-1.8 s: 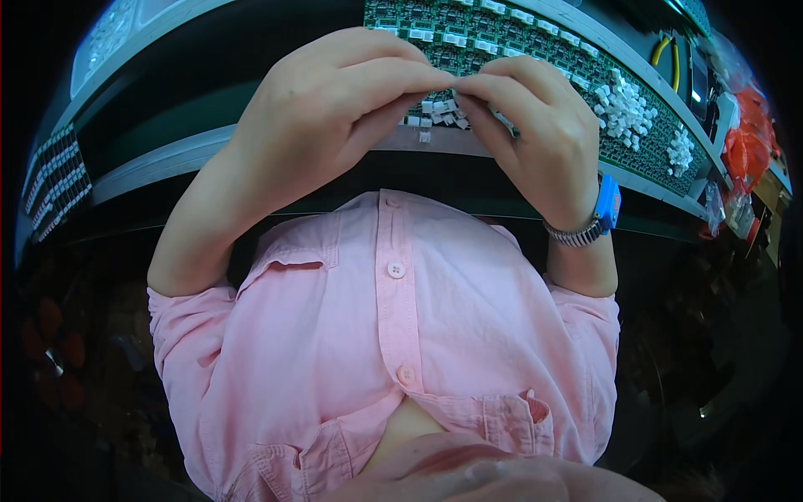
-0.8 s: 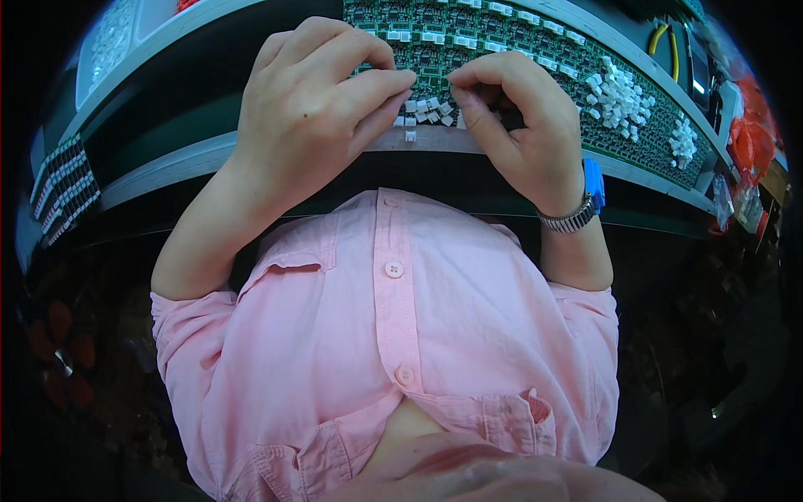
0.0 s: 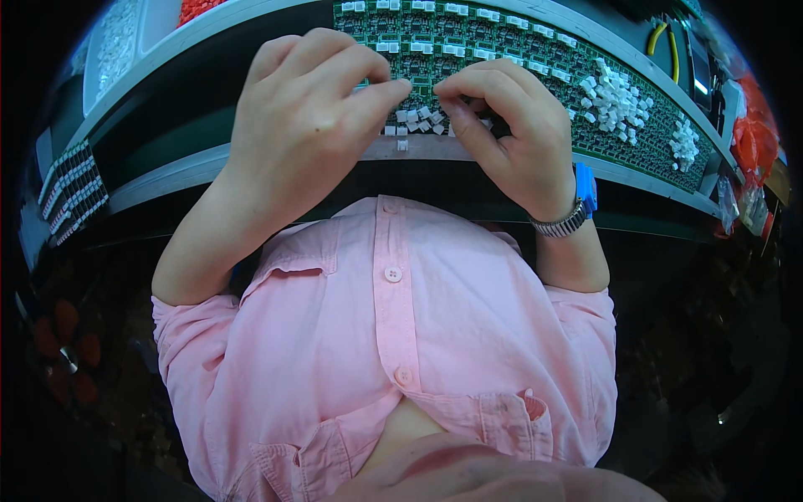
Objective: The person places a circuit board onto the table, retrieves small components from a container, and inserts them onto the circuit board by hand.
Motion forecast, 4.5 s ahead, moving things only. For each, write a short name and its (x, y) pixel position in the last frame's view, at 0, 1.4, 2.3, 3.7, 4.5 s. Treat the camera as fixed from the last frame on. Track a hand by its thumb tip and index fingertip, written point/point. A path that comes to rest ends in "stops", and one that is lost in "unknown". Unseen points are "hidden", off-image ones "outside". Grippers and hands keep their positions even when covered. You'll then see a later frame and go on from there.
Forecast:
left hand: (378, 101)/(395, 86) (370, 96)/(386, 80) (360, 131)/(382, 114) (399, 97)/(414, 80) (381, 122)/(419, 108)
right hand: (445, 105)/(443, 92) (445, 104)/(442, 91) (426, 95)/(407, 77) (465, 99)/(459, 78) (463, 104)/(433, 77)

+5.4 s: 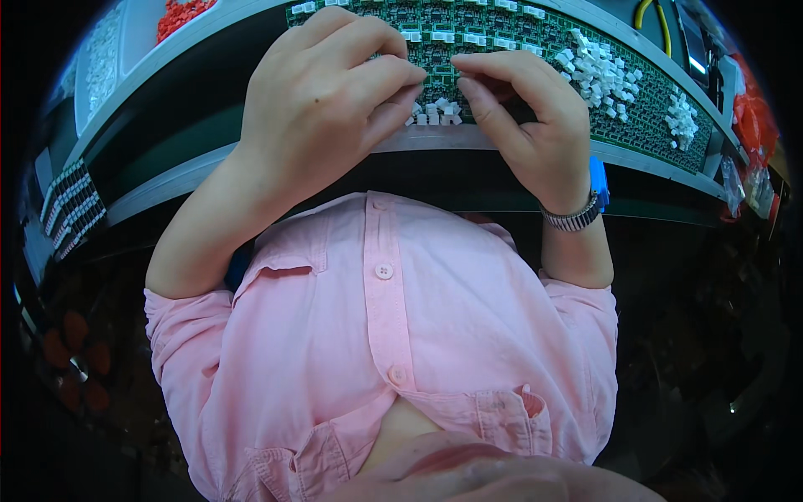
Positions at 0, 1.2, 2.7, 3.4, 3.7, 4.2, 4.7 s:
left hand: (405, 93)/(409, 80) (372, 89)/(389, 70) (393, 115)/(425, 100) (391, 111)/(417, 90) (407, 81)/(431, 64) (427, 88)/(443, 73) (418, 83)/(425, 72)
right hand: (471, 83)/(457, 61) (455, 85)/(431, 62) (472, 81)/(455, 56) (481, 102)/(458, 84) (476, 106)/(458, 89) (485, 114)/(488, 92) (484, 133)/(483, 113)

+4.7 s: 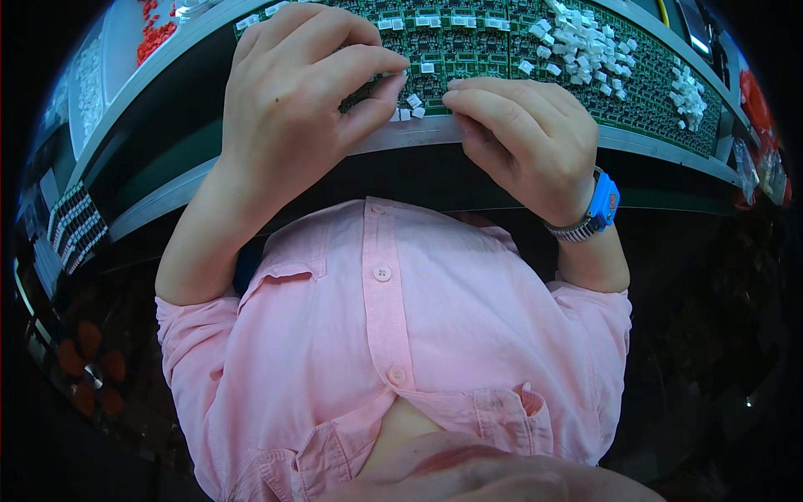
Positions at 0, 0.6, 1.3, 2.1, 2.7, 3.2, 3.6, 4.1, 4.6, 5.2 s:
left hand: (383, 78)/(385, 66) (391, 77)/(391, 68) (393, 117)/(406, 92) (397, 114)/(412, 101) (394, 83)/(438, 58) (443, 83)/(439, 65) (413, 75)/(419, 63) (403, 69)/(421, 54) (413, 65)/(421, 53) (275, 184)/(211, 127)
right hand: (463, 125)/(455, 102) (471, 121)/(461, 99) (482, 72)/(457, 41) (459, 119)/(455, 102) (488, 73)/(467, 35) (467, 143)/(473, 127) (460, 146)/(465, 135) (454, 138)/(465, 129) (454, 136)/(461, 125) (428, 133)/(437, 127)

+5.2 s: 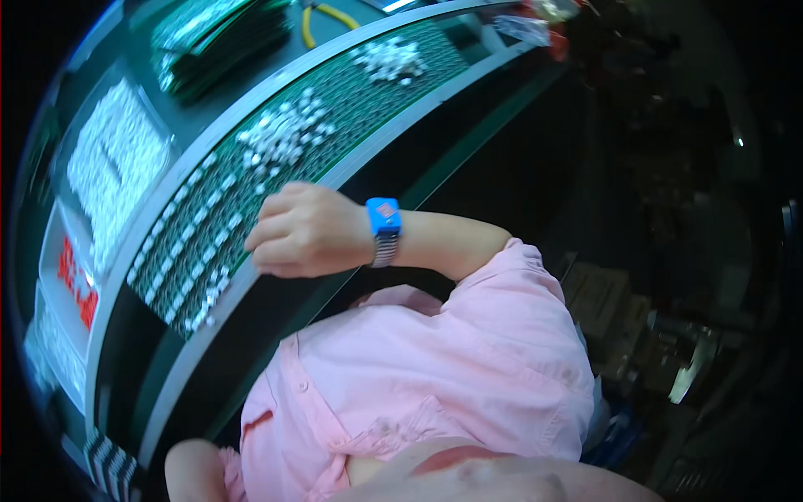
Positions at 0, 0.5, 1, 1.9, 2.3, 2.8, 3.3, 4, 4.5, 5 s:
small white connector: (260, 190) (260, 190) (273, 181) (264, 193) (260, 199) (257, 205) (253, 204) (254, 207) (255, 207) hidden
left hand: (195, 350)/(147, 332) (216, 339)/(183, 326) (222, 364)/(195, 356) (217, 294)/(220, 275) (220, 278)/(220, 257) (219, 284)/(219, 268) (220, 281)/(217, 271) (210, 275)/(200, 264) (208, 291)/(206, 264) (205, 288)/(203, 258)
right hand: (268, 268)/(268, 261) (269, 267)/(275, 257) (281, 188)/(273, 172) (268, 205)/(250, 200) (270, 196)/(245, 197) (263, 202)/(238, 202) (260, 200)/(237, 200) (263, 201)/(243, 203) (265, 201)/(247, 203) (260, 263)/(242, 263)

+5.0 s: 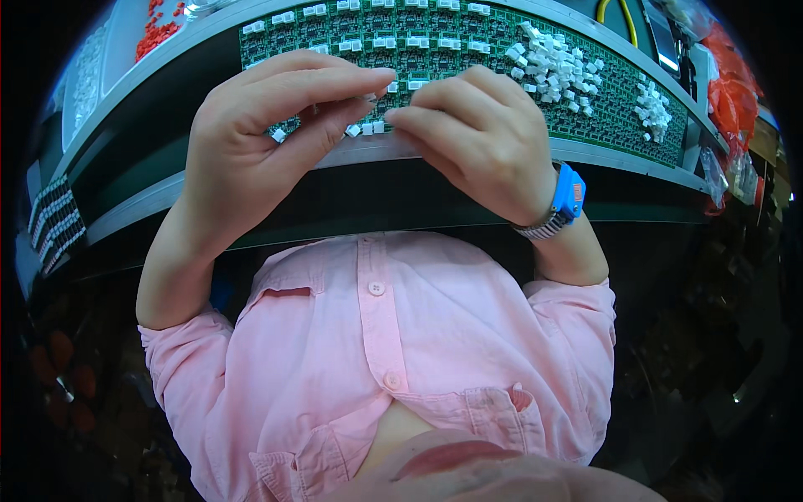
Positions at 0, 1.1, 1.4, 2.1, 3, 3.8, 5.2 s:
green circuit board panel without fitted connectors: (600, 89) (600, 89) (600, 89) (600, 89) (600, 89) (574, 85) (461, 71)
left hand: (342, 114)/(379, 81) (462, 95)/(459, 87) (460, 95)/(457, 86) (316, 164)/(356, 160) (322, 157)/(352, 160) unknown
right hand: (413, 138)/(400, 123) (428, 176)/(428, 159) (427, 174)/(426, 159) (319, 191)/(279, 156) (347, 251)/(307, 238) (677, 129)/(684, 126) (294, 40)/(281, 22)

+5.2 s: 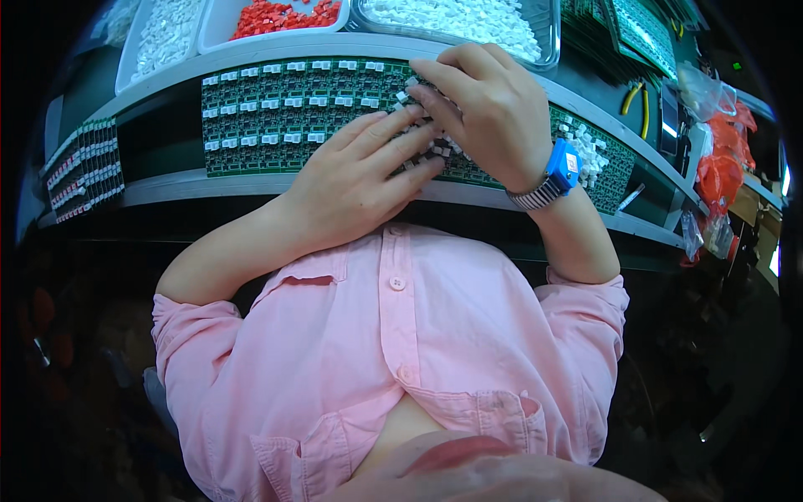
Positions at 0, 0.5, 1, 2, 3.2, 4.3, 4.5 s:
small white connector: (413, 82) (442, 73) (425, 63) (396, 68) hidden hidden hidden
left hand: (408, 190)/(434, 162) (379, 136)/(397, 116) (381, 132)/(382, 122) (364, 126)/(382, 111) (386, 83)/(385, 70) (391, 134)/(412, 116) (375, 129)/(402, 109)
right hand: (423, 89)/(419, 70) (447, 82)/(446, 66) (433, 74)/(418, 53) (405, 74)/(389, 56) (418, 121)/(413, 106) (432, 74)/(405, 47) (432, 81)/(437, 76)

